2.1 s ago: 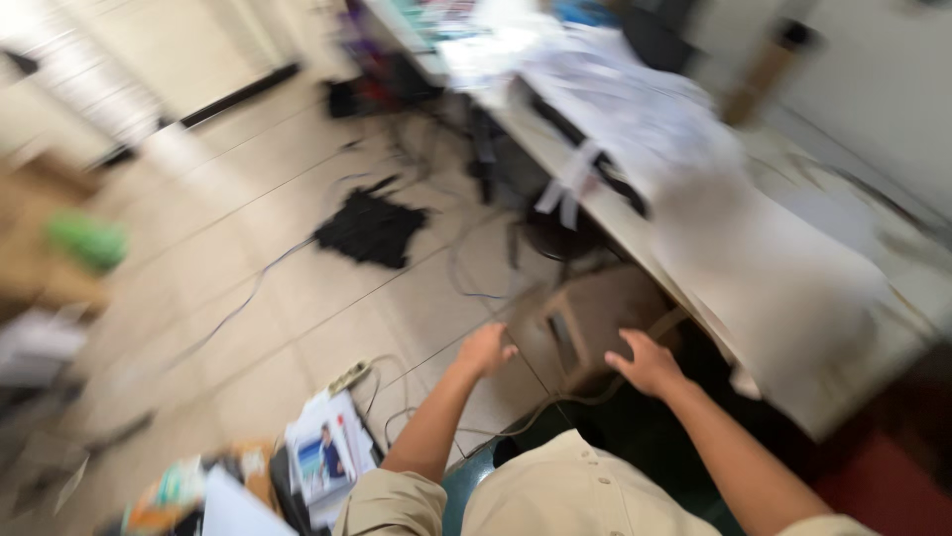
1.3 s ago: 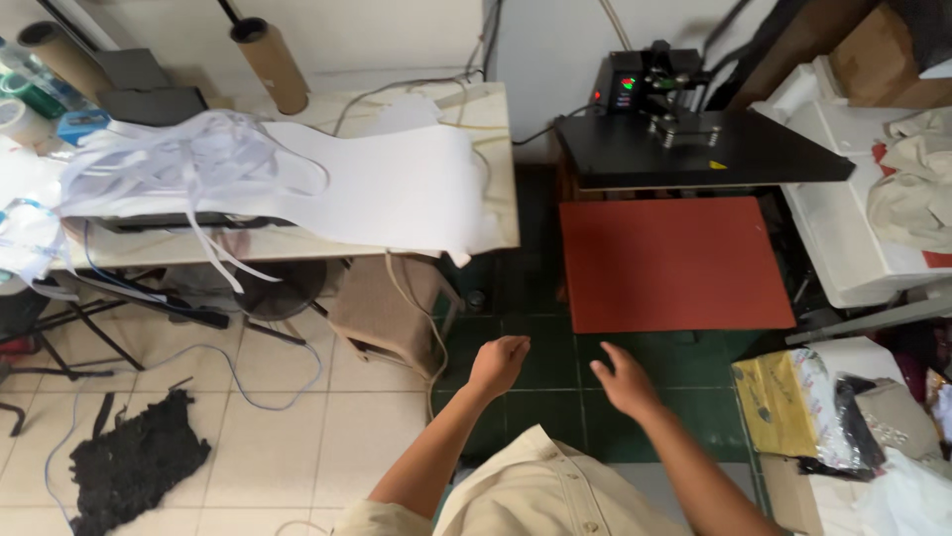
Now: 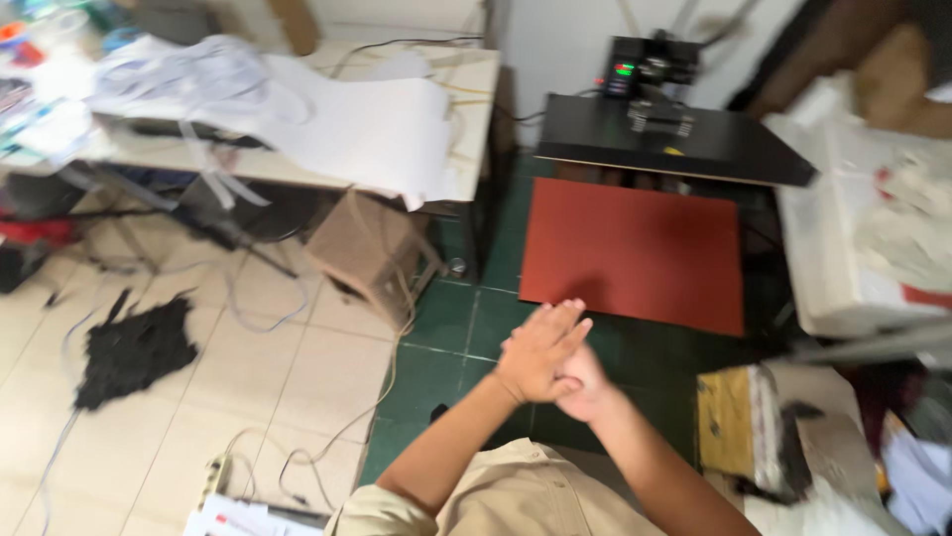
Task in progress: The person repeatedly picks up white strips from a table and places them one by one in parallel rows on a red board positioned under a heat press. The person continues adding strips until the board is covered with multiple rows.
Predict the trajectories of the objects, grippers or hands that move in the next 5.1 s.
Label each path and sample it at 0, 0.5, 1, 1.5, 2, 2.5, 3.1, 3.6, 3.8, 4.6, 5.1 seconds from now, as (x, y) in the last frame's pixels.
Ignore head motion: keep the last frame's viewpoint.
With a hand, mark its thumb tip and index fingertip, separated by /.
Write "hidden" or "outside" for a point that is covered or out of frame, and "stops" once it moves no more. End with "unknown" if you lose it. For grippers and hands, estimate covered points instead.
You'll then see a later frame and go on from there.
white fabric strip: hidden hidden hidden hidden hidden (256, 74) outside (452, 204) (520, 260) (668, 264) (646, 269)
left hand: (584, 380)/(584, 319) (400, 286)/(427, 282) (88, 398)/(80, 343) (260, 262)/(259, 255) (289, 263)/(289, 270) (254, 59)/(267, 76) outside (362, 149)/(370, 157) (505, 242)/(509, 247) (557, 224)/(553, 234) (557, 255)/(547, 253)
right hand: (569, 320)/(527, 321) (438, 332)/(435, 291) (357, 267)/(355, 235) (397, 227)/(400, 213) (323, 238)/(329, 246) (297, 124)/(310, 114) outside (521, 261)/(556, 253) (534, 247)/(526, 263) (758, 287)/(765, 296) (731, 266)/(742, 276)

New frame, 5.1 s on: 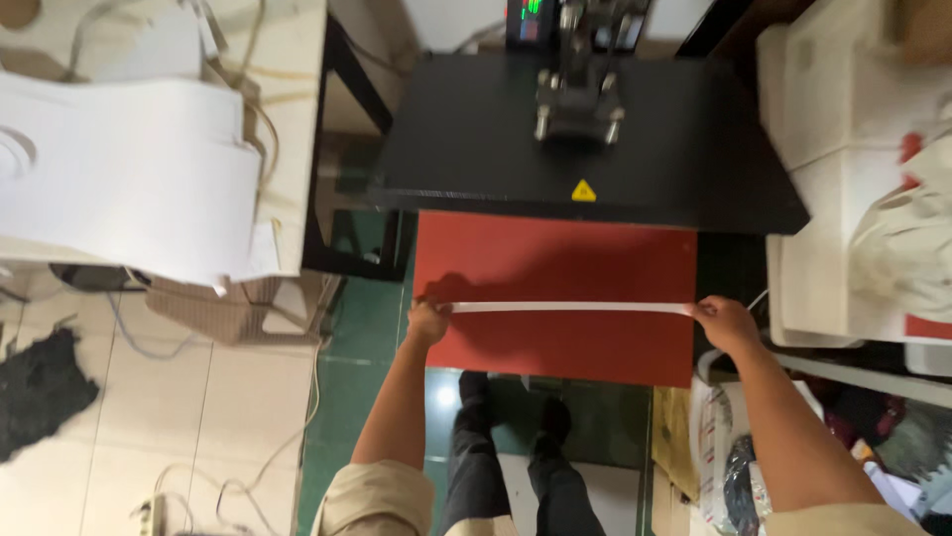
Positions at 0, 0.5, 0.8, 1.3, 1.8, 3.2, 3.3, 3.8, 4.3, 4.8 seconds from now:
red heat press board: (555, 292) (554, 296) (555, 298) (552, 311) (549, 336) (557, 344) stops
white fabric strip: (573, 307) (556, 318) (552, 318) (550, 343) (546, 366) (562, 267) (562, 264) (561, 263) (559, 261) (549, 262)
left hand: (457, 296)/(448, 289) (444, 293)/(440, 288) (440, 291)/(438, 286) (437, 315)/(433, 313) (435, 337)/(435, 334) (434, 249)/(430, 249) (431, 249)/(428, 249) (431, 247)/(426, 248) (438, 250)/(430, 239) (430, 288)/(420, 283)
right hand: (681, 301)/(697, 307) (651, 334)/(676, 317) (647, 332)/(669, 314) (647, 356)/(668, 336) (646, 381)/(669, 358) (682, 268)/(693, 275) (681, 264)/(692, 273) (679, 266)/(690, 271) (676, 265)/(680, 264) (624, 297)/(631, 283)

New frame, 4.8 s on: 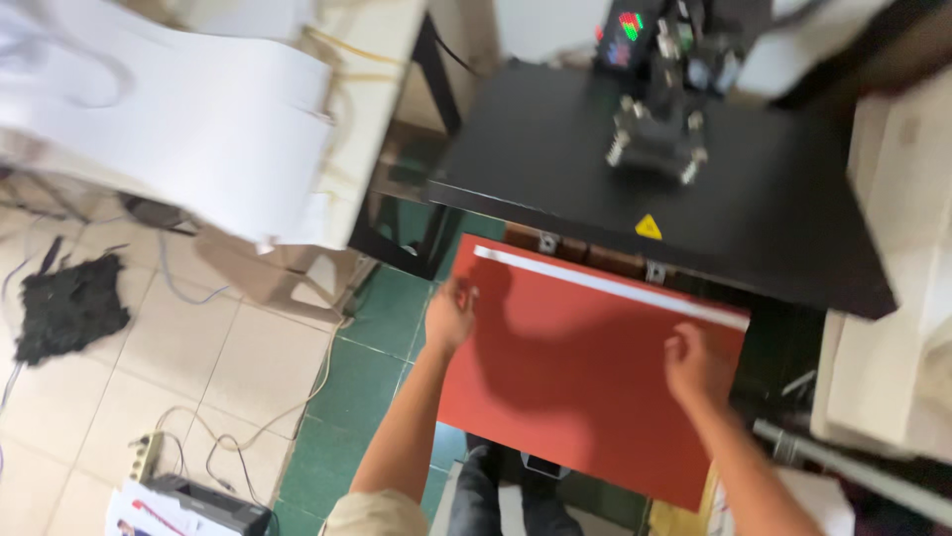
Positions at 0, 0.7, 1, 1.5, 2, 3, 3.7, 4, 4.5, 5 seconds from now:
white fabric strip: hidden (56, 48) (69, 52) (84, 103) (419, 261) (607, 315) (601, 306) (600, 304) (602, 305) (576, 280)
left hand: (475, 286)/(466, 280) (174, 179)/(160, 171) (141, 116)/(139, 108) (141, 125)/(156, 109) (213, 191)/(235, 184) (476, 263)/(474, 263) (469, 257)/(464, 253) (468, 258)/(463, 255) (473, 254)/(464, 250) (463, 292)/(450, 263)
right hand: (672, 336)/(682, 323) (302, 217)/(309, 200) (249, 209)/(257, 189) (152, 150)/(145, 58) (678, 322)/(672, 313) (740, 352)/(756, 364) (738, 341)/(748, 348) (739, 337)/(749, 345) (752, 352)/(763, 355) (689, 331)/(704, 328)

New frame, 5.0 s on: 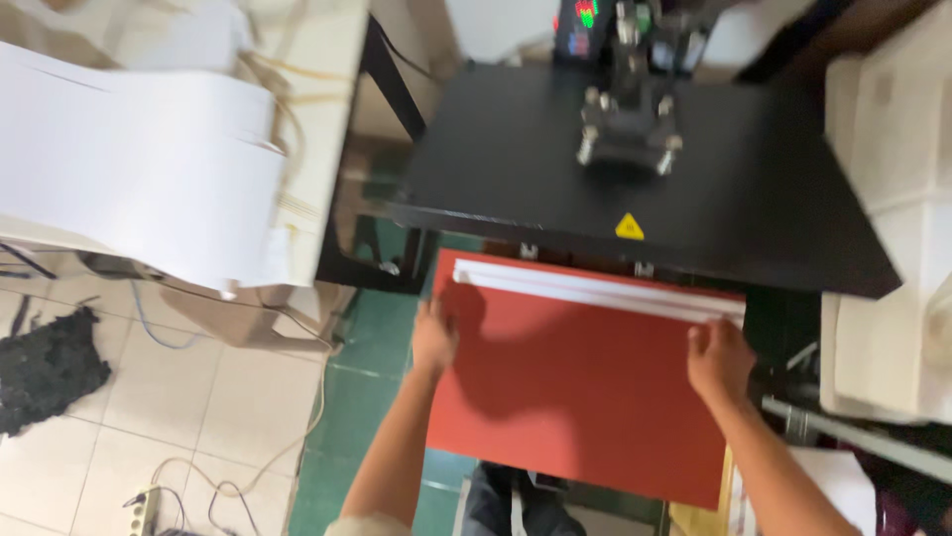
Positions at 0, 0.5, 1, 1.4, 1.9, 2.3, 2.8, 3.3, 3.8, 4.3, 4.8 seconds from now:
white fabric strip: hidden hidden hidden hidden outside outside (247, 239) (559, 386) (595, 339) (584, 315) (586, 318)
left hand: (456, 311)/(439, 281) (329, 409)/(324, 398) (128, 422)/(127, 408) (42, 357)/(48, 342) (18, 304)/(27, 297) outside (155, 243)/(187, 236) (377, 337)/(384, 338) (458, 302)/(462, 302) (465, 279)/(456, 275) (461, 284)/(450, 281)
right hand: (693, 321)/(708, 316) (487, 327)/(496, 313) (175, 334)/(191, 313) (12, 197)/(23, 182) outside outside (264, 240)/(284, 231) (742, 442)/(759, 438) (736, 364)/(749, 361) (705, 329)/(709, 332) (710, 332)/(719, 335)

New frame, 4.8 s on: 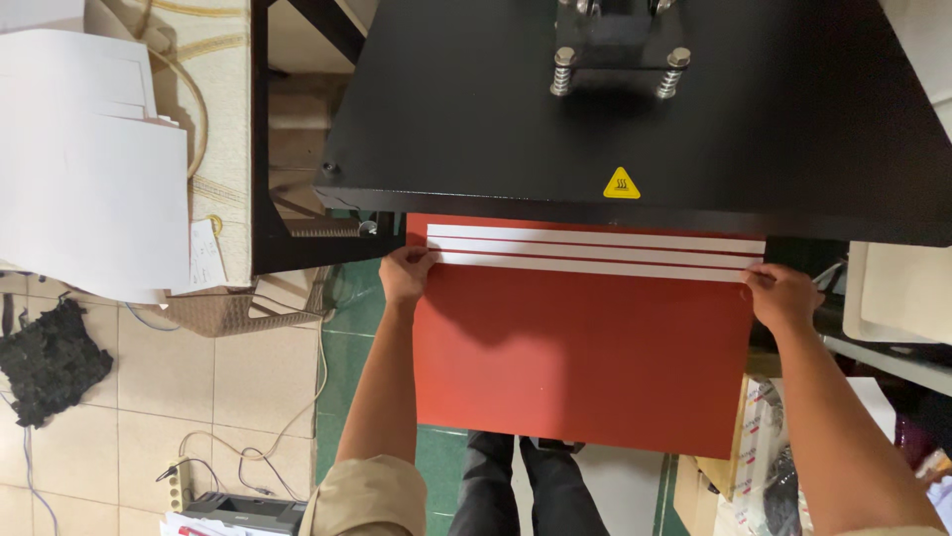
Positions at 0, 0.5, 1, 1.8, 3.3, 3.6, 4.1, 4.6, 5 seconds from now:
white fabric strip: hidden hidden hidden hidden outside outside outside (273, 403) (517, 450)
left hand: (440, 246)/(428, 244) (437, 243)/(424, 245) (434, 297)/(413, 272) (119, 497)/(110, 477) outside/(8, 358) outside outside (178, 392)/(209, 378) (337, 414)/(350, 414)
right hand: (737, 268)/(747, 270) (740, 263)/(750, 268) (644, 302)/(662, 287) (123, 420)/(135, 389) outside outside outside (340, 418)/(358, 392) (685, 498)/(694, 489)

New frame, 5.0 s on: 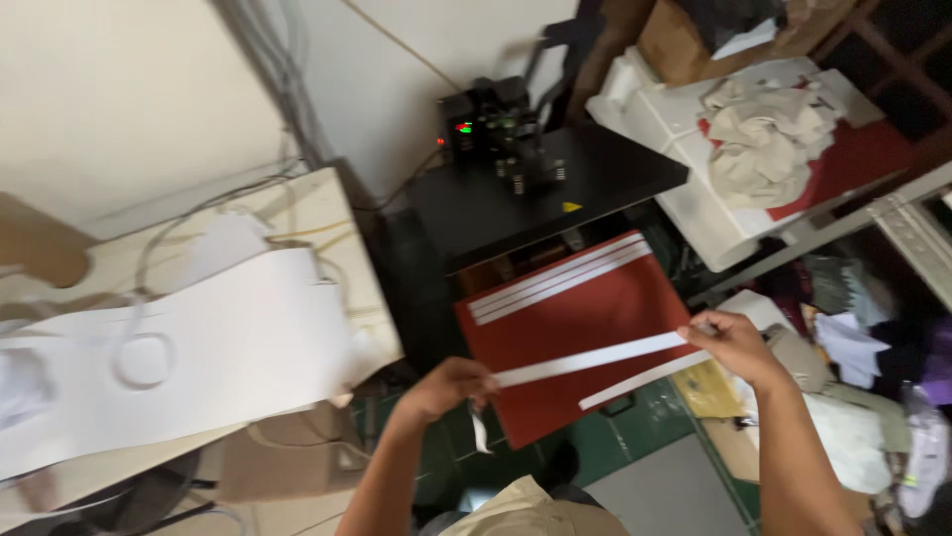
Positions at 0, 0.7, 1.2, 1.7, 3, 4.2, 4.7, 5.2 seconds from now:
white fabric strip: (595, 357) (594, 320) (570, 292) (580, 284) (579, 284) (536, 340) hidden hidden
left hand: (491, 386)/(495, 391) (572, 340)/(566, 344) (492, 334)/(489, 337) (487, 330)/(481, 337) (482, 335)/(471, 339) outside outside (234, 526)/(227, 522)
right hand: (684, 334)/(687, 335) (593, 336)/(596, 344) (627, 286)/(635, 288) (647, 269)/(656, 270) (648, 267)/(655, 264) (420, 462)/(414, 450) (249, 454)/(252, 442) (137, 392)/(132, 380)

